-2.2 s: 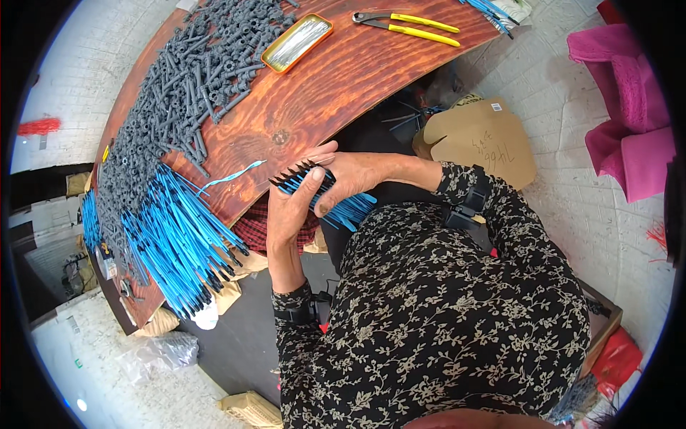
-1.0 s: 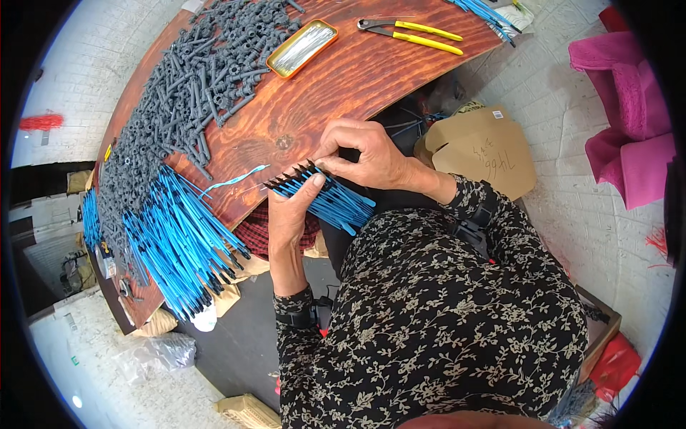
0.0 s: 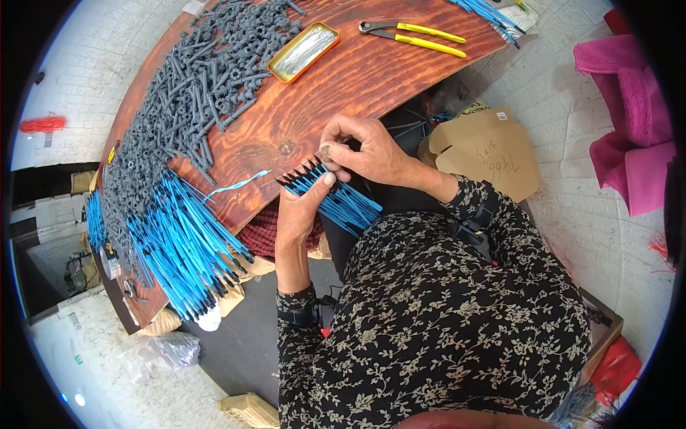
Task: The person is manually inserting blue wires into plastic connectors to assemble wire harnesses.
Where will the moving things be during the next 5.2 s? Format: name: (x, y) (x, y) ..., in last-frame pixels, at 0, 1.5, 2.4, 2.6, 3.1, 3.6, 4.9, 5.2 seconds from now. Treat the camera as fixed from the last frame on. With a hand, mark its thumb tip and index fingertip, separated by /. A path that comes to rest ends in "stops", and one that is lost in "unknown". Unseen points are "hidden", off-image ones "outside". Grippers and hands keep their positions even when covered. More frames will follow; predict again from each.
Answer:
bundle of blue wires with black tips: (332, 197) (326, 216) (341, 220) (341, 231) (340, 244) (342, 232) (342, 209) (346, 209)
left hand: (333, 173)/(333, 164) (322, 196)/(321, 188) (327, 187)/(329, 184) (327, 198)/(331, 191) (326, 218)/(332, 205) (332, 199)/(341, 189) (329, 167)/(341, 166) (326, 166)/(340, 163)
right hand: (326, 148)/(329, 150) (339, 245)/(309, 205) (336, 192)/(311, 216) (333, 206)/(301, 213) (328, 224)/(304, 212) (323, 228)/(311, 218) (316, 204)/(308, 201) (318, 207)/(309, 204)

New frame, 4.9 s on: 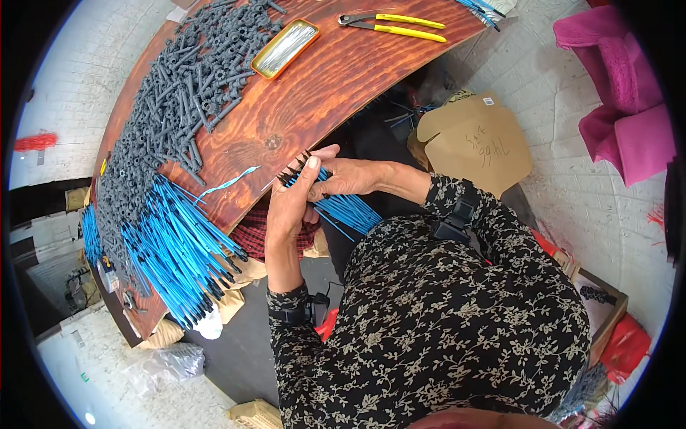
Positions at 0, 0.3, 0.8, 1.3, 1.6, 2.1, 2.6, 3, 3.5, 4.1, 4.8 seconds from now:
bundle of blue wires with black tips: (332, 198) (336, 198) (331, 199) (334, 198) (334, 195) (335, 198) (333, 195) (336, 194) (345, 185) (341, 191) (343, 186)
light blue ribbon tie: (227, 183) (227, 183) (227, 183) (227, 183) (227, 183) (227, 183) (227, 183) (227, 183) (227, 183) (219, 206) (203, 209)
left hand: (316, 156)/(328, 156) (313, 155)/(327, 152) (307, 155)/(322, 154) (310, 154)/(325, 155) (309, 149)/(322, 147) (312, 155)/(329, 157) (314, 158)/(325, 152) (235, 165)/(231, 145) (222, 132)/(217, 114) (221, 203)/(203, 192) (229, 141)/(218, 132)
right hand: (306, 195)/(298, 194) (308, 199)/(299, 197) (299, 188)/(290, 190) (302, 192)/(296, 198) (305, 193)/(299, 198) (307, 196)/(300, 198) (307, 192)/(304, 194) (309, 183)/(304, 195) (322, 177)/(314, 187) (319, 183)/(310, 194) (323, 177)/(314, 189)

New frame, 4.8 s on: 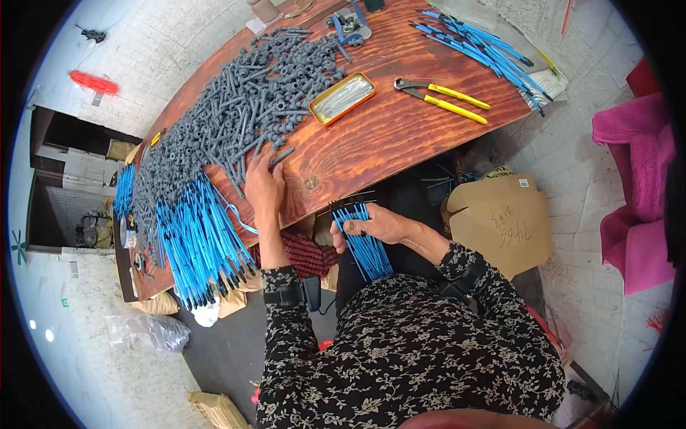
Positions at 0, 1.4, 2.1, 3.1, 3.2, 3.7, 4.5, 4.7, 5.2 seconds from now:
bundle of blue wires with black tips: (360, 238) (360, 234) (364, 235) (363, 231) (362, 232) (362, 236) (360, 234) (358, 241) (347, 261)
gray plastic connector: hidden hidden hidden hidden hidden (240, 158) (281, 183) (287, 200) (294, 215)
left hand: (277, 166)/(269, 154) (247, 141)/(233, 131) (268, 153)/(269, 139) (247, 154)/(234, 139) (246, 161)/(237, 149) (242, 159)/(235, 151) (285, 189)/(279, 175) (286, 206)/(285, 190) (287, 221)/(298, 199)
right hand: (345, 227)/(336, 233) (349, 221)/(337, 227) (350, 221)/(340, 227) (353, 217)/(342, 224) (350, 218)/(339, 225) (350, 221)/(340, 228) (349, 222)/(338, 227) (345, 226)/(335, 232) (332, 253)/(325, 252)

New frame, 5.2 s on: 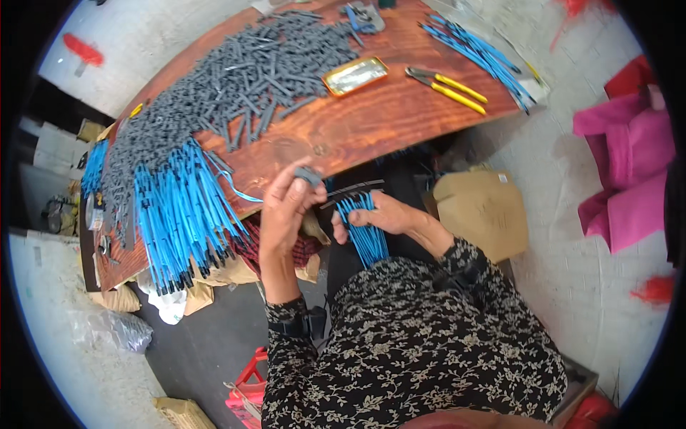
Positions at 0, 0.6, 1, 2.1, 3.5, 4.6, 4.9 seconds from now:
bundle of blue wires with black tips: (362, 226) (362, 216) (362, 211) (364, 209) (364, 211) stops
gray plastic connector: (308, 176) (316, 182) (319, 174) (326, 173) (323, 176) (319, 184) (322, 182)
left hand: (303, 180)/(311, 161) (308, 187)/(314, 167) (316, 180)/(315, 158) (321, 180)/(323, 156) (316, 183)/(318, 162) (315, 192)/(315, 167) (327, 200)/(319, 165)
right hand: (350, 215)/(336, 219) (349, 206)/(334, 211) (348, 200)/(332, 201) (351, 197)/(334, 200) (351, 199)/(333, 201) (350, 204)/(333, 211) (349, 204)/(332, 210)

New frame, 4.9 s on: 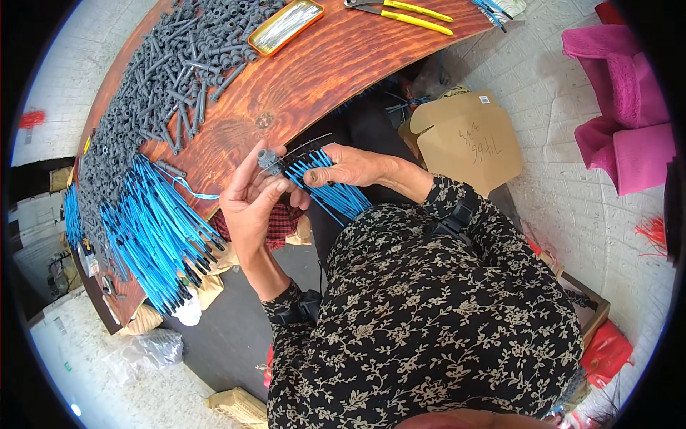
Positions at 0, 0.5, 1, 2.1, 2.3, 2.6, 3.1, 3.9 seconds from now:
gray plastic connector: (270, 162) (270, 160) (269, 158) (266, 166) (261, 178) (262, 164) (260, 160) (270, 159)
left hand: (281, 181)/(262, 143) (281, 175)/(259, 139) (284, 169)/(267, 137) (274, 177)/(260, 142) (269, 187)/(255, 149) (269, 175)/(255, 141) (270, 173)/(260, 141) (278, 169)/(271, 139)
right hand: (305, 180)/(291, 188) (306, 181)/(292, 186) (306, 178)/(290, 184) (295, 183)/(283, 194) (295, 195)/(281, 203) (288, 182)/(274, 192) (289, 182)/(272, 186) (299, 174)/(275, 182)

